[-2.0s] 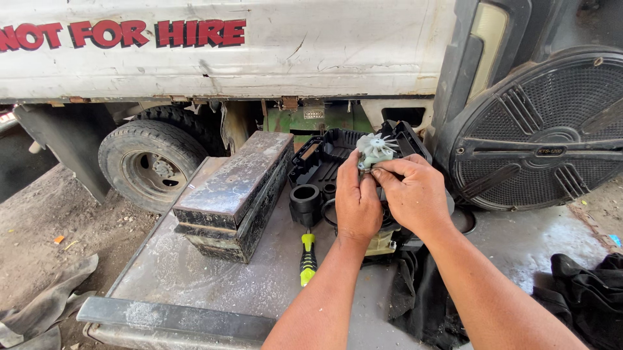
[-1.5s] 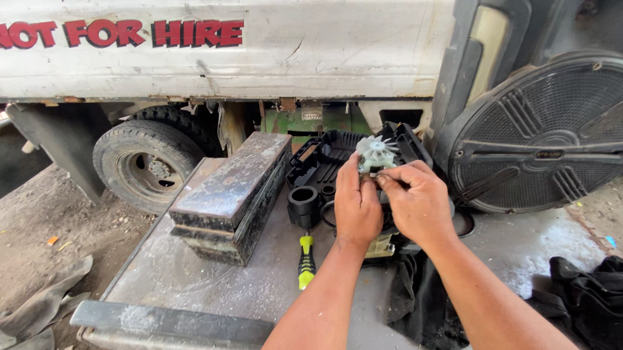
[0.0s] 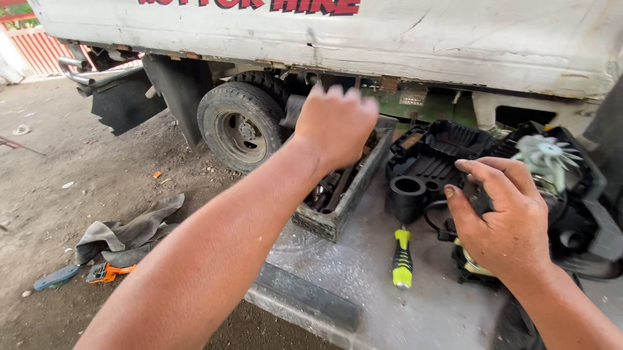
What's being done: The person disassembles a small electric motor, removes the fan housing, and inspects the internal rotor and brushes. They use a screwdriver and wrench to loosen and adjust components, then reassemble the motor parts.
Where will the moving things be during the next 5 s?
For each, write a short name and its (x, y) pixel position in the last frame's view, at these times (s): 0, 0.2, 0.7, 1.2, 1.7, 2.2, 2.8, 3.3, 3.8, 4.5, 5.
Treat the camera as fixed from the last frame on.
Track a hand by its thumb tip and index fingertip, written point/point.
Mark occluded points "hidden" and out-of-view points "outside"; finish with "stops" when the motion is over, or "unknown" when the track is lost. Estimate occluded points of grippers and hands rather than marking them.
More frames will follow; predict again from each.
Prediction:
metal toolbox lid: (295, 111) (374, 82) (362, 68) (367, 63) (354, 77) (349, 84) (343, 86) (330, 94) (333, 150) stops
combination wrench: hidden hidden hidden hidden hidden hidden (360, 134) (326, 162) (407, 151) (503, 167) (484, 182)
left hand: (350, 131)/(354, 117) (392, 98)/(368, 64) (402, 82)/(371, 47) (340, 53)/(331, 63) (349, 163)/(351, 160) (343, 180)/(347, 179) (347, 151)/(344, 143) (340, 164)/(341, 154) (417, 150)/(408, 147) (518, 168)/(520, 170) (489, 184)/(496, 167)
right hand: (451, 190)/(462, 163) (432, 173)/(443, 140) (377, 112)/(398, 68) (386, 74)/(397, 72) (383, 83)/(388, 76) (380, 91)/(384, 81) (374, 91)/(379, 81) (371, 105)/(378, 91) (510, 71)/(520, 52) (526, 187)/(529, 168) (541, 176)/(541, 171)

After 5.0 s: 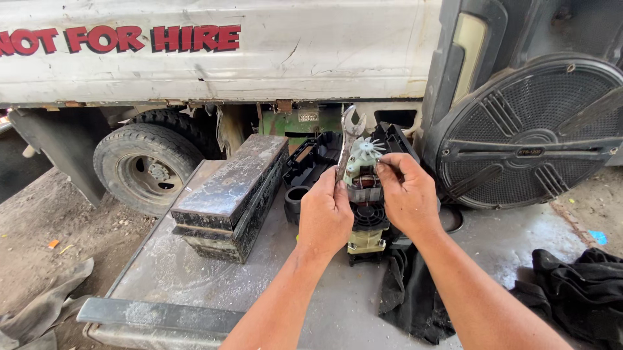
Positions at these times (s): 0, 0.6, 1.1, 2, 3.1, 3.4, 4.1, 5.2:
combination wrench: (339, 180) (351, 196) (351, 213) (347, 192) (351, 191) (352, 189) (355, 190) (286, 188)
small motor brush holder: (378, 163) (369, 183) (384, 175) (375, 177) (377, 173) (378, 173) (380, 174) (374, 173)
left hand: (341, 181)/(344, 167) (357, 195)/(359, 185) (355, 212)/(355, 206) (369, 180)/(373, 177) (373, 176)/(378, 177) (373, 176)/(378, 179) (374, 176)/(379, 180) (295, 172)/(292, 178)
right hand: (380, 167)/(382, 163) (380, 185)/(376, 180) (392, 176)/(383, 172) (382, 179)/(372, 179) (383, 174)/(375, 176) (383, 173)/(375, 175) (385, 174)/(377, 177) (379, 172)/(374, 173)

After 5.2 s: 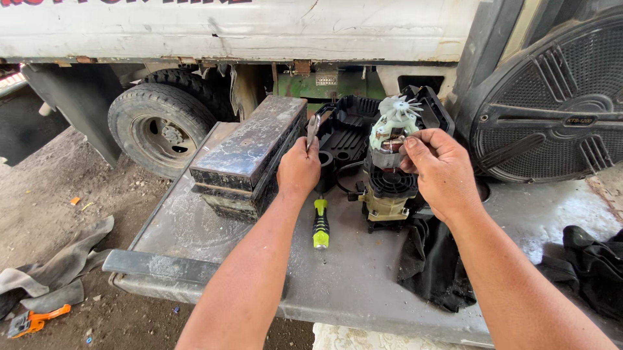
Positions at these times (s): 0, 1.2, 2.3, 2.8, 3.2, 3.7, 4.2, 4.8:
combination wrench: (306, 156) (312, 198) hidden (302, 211) stops
green and black screwdriver: (320, 215) (320, 215) (339, 166) (397, 169) (394, 176) (392, 178) (379, 190) (388, 175)
small motor brush holder: (404, 142) (404, 148) (410, 140) (424, 138) (420, 140) (414, 141) (407, 144) (405, 143)
left hand: (315, 139)/(311, 146) (332, 184)/(327, 179) (354, 174)/(356, 146) (403, 166)/(402, 162) (399, 170)/(400, 165) (397, 172)/(395, 176) (390, 169)/(393, 162) (396, 140)/(400, 144)
right hand: (411, 141)/(403, 143) (407, 147)/(404, 149) (417, 139)/(410, 142) (431, 137)/(426, 141) (429, 142)/(421, 139) (419, 148)/(413, 144) (413, 152)/(407, 148) (414, 152)/(413, 138)

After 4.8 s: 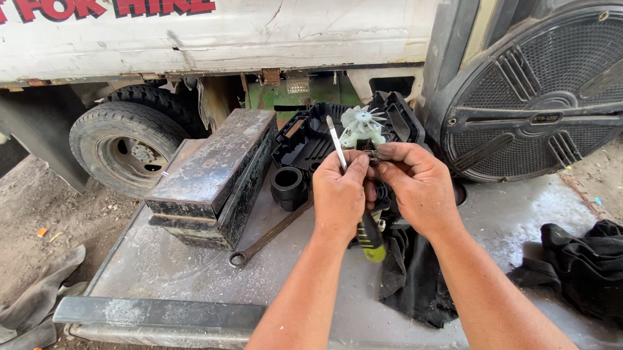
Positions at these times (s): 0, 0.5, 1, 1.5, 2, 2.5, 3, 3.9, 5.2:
green and black screwdriver: (355, 194) (353, 196) (351, 198) (354, 198) (352, 199) (352, 202) (354, 200) (366, 216) (368, 206)
left hand: (363, 156)/(367, 160) (362, 160)/(368, 158) (359, 158)/(366, 166) (356, 159)/(362, 166) (359, 159)/(364, 169) (360, 160)/(365, 169) (356, 159)/(366, 167) (377, 165)/(374, 174) (310, 168)/(307, 171)
right hand: (383, 166)/(380, 152) (384, 160)/(380, 149) (380, 166)/(375, 159) (380, 170)/(379, 162) (379, 169)/(374, 161) (378, 166)/(371, 166) (384, 156)/(377, 160) (391, 152)/(384, 152) (387, 153)/(386, 155)

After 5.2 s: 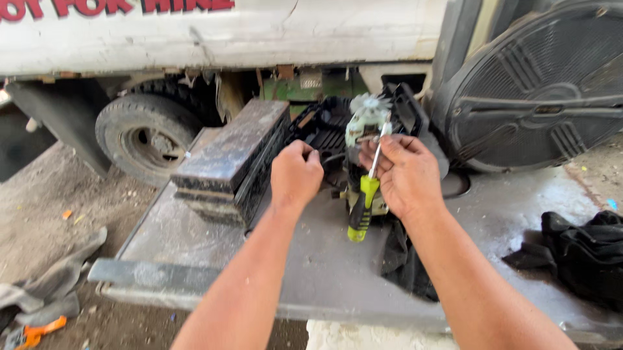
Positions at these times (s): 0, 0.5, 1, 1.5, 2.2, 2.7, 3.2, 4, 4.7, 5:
combination wrench: hidden (295, 205) (290, 202) (291, 175) (370, 166) (376, 142) (371, 145) (370, 146) (378, 128) (369, 129)
green and black screwdriver: (369, 185) (371, 191) (367, 192) (371, 190) (368, 204) (380, 178) (374, 180) (381, 178) (385, 184) (382, 184)
left hand: (316, 151)/(313, 154) (293, 214)/(291, 204) (289, 213)/(285, 203) (304, 169)/(292, 176) (388, 175)/(380, 167) (389, 150)/(393, 147) (384, 151)/(388, 151) (374, 153)/(367, 156) (387, 135)/(391, 141) (381, 135)/(383, 141)

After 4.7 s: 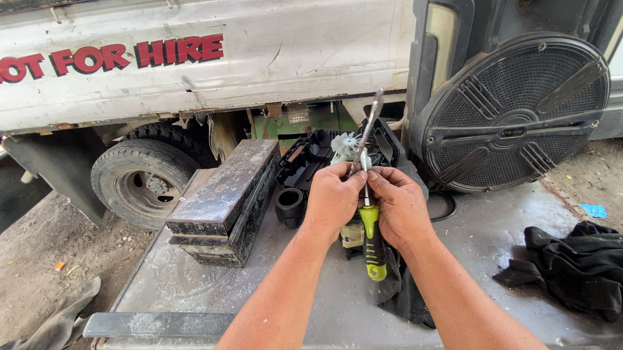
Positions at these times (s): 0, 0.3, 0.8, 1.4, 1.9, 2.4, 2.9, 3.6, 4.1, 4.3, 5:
combination wrench: (354, 169) (346, 170) (343, 172) (348, 173) (355, 182) (355, 179) (355, 183) (357, 180) (358, 183) (359, 183) (352, 185)
left hand: (365, 172)/(370, 176) (361, 172)/(364, 176) (358, 172)/(362, 175) (356, 174)/(356, 169) (352, 202)/(351, 173) (351, 199)/(350, 172) (351, 203)/(350, 174) (355, 202)/(353, 174) (352, 202)/(349, 179) (351, 200)/(348, 185) (352, 202)/(350, 185)

